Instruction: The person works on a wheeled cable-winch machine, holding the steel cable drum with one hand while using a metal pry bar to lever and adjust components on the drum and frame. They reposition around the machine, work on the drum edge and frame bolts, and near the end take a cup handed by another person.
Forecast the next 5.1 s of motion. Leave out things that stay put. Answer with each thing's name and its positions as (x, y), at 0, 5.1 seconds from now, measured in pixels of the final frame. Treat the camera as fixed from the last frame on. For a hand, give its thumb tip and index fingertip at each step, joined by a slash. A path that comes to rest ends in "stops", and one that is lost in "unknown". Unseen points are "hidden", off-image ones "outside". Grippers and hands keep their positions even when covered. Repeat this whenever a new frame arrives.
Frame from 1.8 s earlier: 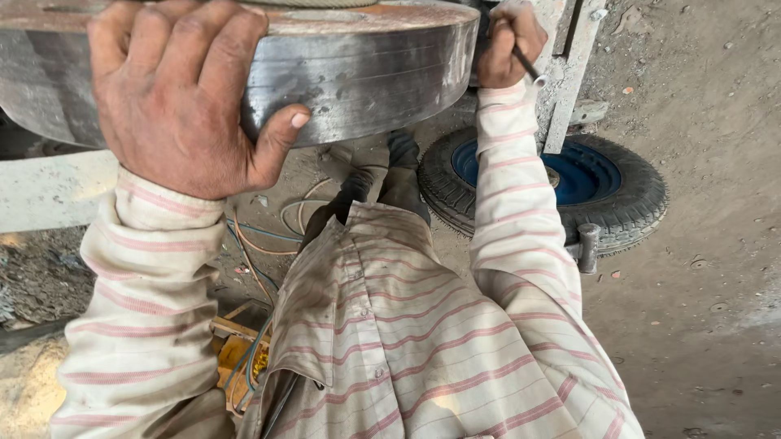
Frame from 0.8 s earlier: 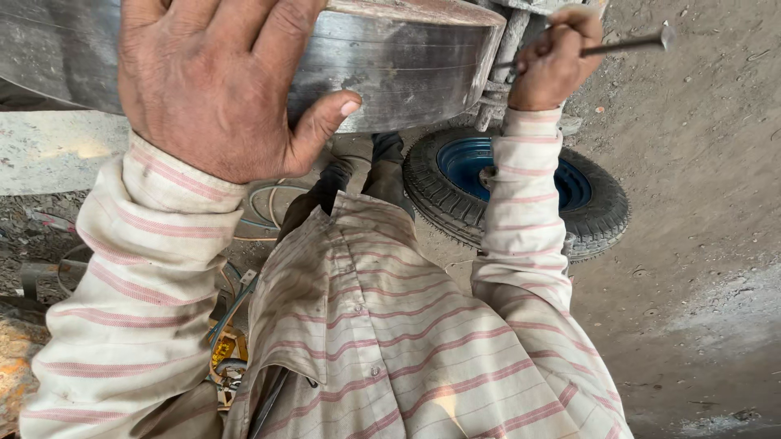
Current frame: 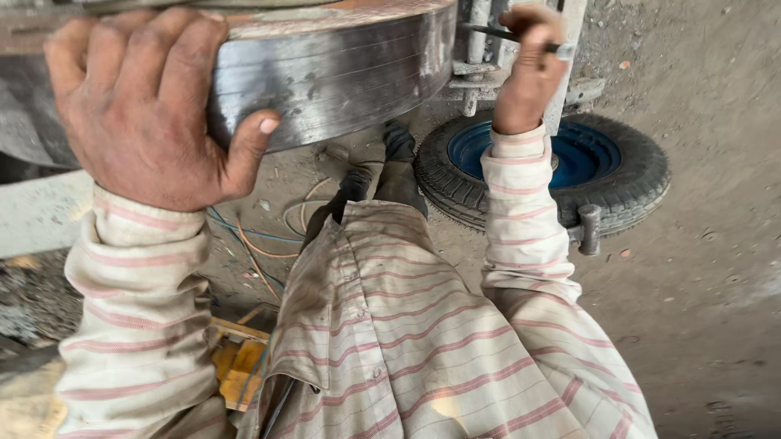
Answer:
dark steel chisel with flared head: (517, 38) (498, 17)
right hand: (536, 35)/(519, 21) (478, 20)/(479, 25)

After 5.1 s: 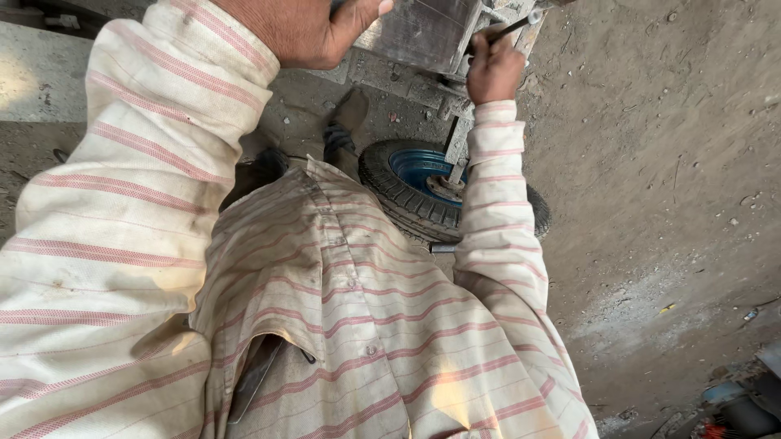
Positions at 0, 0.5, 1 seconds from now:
dark steel chisel with flared head: (503, 33) (557, 58) (543, 97)
right hand: (487, 29)/(485, 34) (548, 46)/(546, 45) (529, 76)/(526, 76)

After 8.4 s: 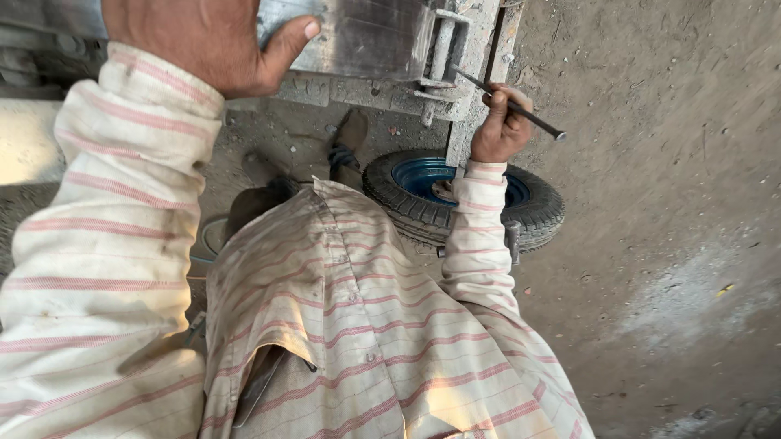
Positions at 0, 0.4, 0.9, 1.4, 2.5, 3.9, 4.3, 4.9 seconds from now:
dark steel chisel with flared head: (510, 104) (472, 84) (468, 82) (489, 76) (445, 70) hidden (482, 187) (380, 229)
right hand: (497, 91)/(498, 88) (463, 60)/(462, 61) (465, 61)/(463, 58) (485, 58)/(480, 54) (453, 60)/(452, 52) unknown

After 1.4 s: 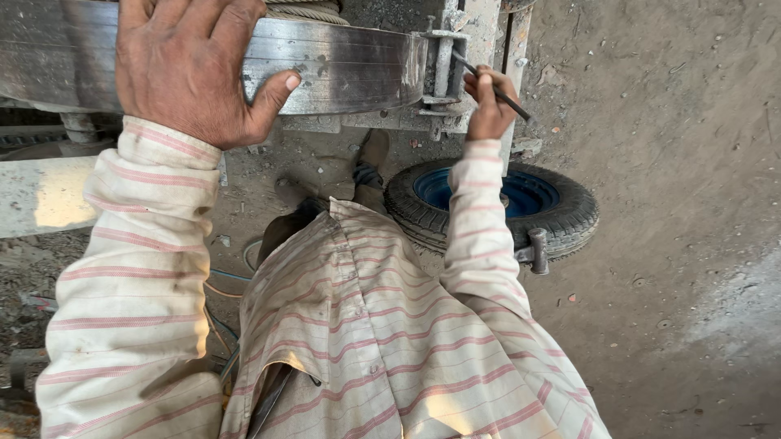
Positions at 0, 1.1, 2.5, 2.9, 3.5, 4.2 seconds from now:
dark steel chisel with flared head: (492, 88) (450, 87) hidden (495, 199) (395, 248) (277, 235)
left hand: (270, 85)/(245, 20) (275, 74)/(235, 6) unknown
right hand: (486, 71)/(481, 68) (456, 76)/(455, 69) unknown

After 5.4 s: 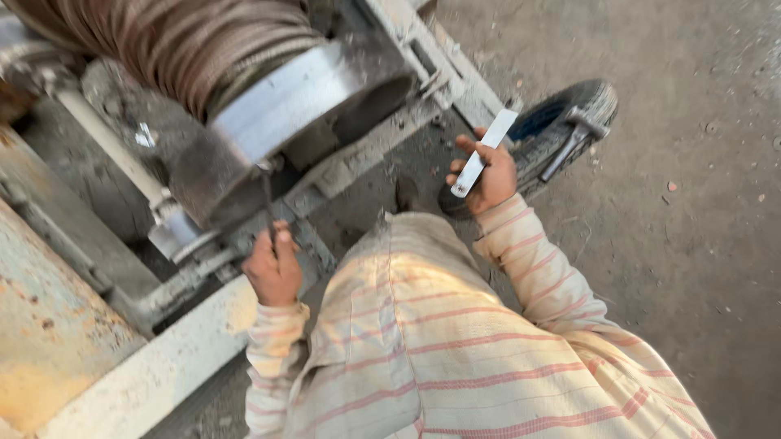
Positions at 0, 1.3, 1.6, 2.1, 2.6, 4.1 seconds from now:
dark steel chisel with flared head: (271, 219) hidden hidden hidden hidden (235, 99)
flat thin steel blade: (483, 152) (451, 44) (423, 34) (432, 51) hidden (437, 48)
left hand: (281, 232)/(283, 226) (274, 151)/(277, 161) (281, 155)/(283, 162) (282, 152)/(285, 154) (270, 145)/(275, 143) (249, 121)/(249, 138)
right hand: (480, 143)/(477, 128) (457, 38)/(454, 28) (424, 19)/(421, 19) (433, 38)/(430, 35) (425, 32)/(423, 31) (445, 41)/(441, 36)

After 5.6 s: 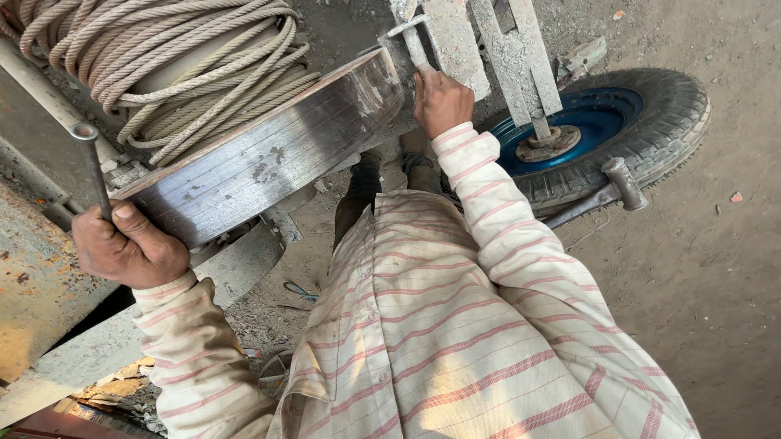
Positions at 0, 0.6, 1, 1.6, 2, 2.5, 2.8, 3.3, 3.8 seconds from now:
dark steel chisel with flared head: (100, 193) (103, 197) (106, 195) (107, 198) (127, 186) (122, 187) (113, 194) (101, 190) (100, 191)
flat thin steel blade: (419, 71) (405, 51) (405, 62) (399, 55) (406, 84) (395, 44) (410, 61) (389, 40) (411, 68)
right hand: (419, 75)/(422, 71) (412, 52)/(411, 48) (416, 76)/(416, 64) (410, 69)/(409, 56) (409, 85)/(410, 77) (398, 44)/(400, 44) (426, 68)/(424, 57) (395, 41)/(392, 35) (411, 67)/(412, 65)

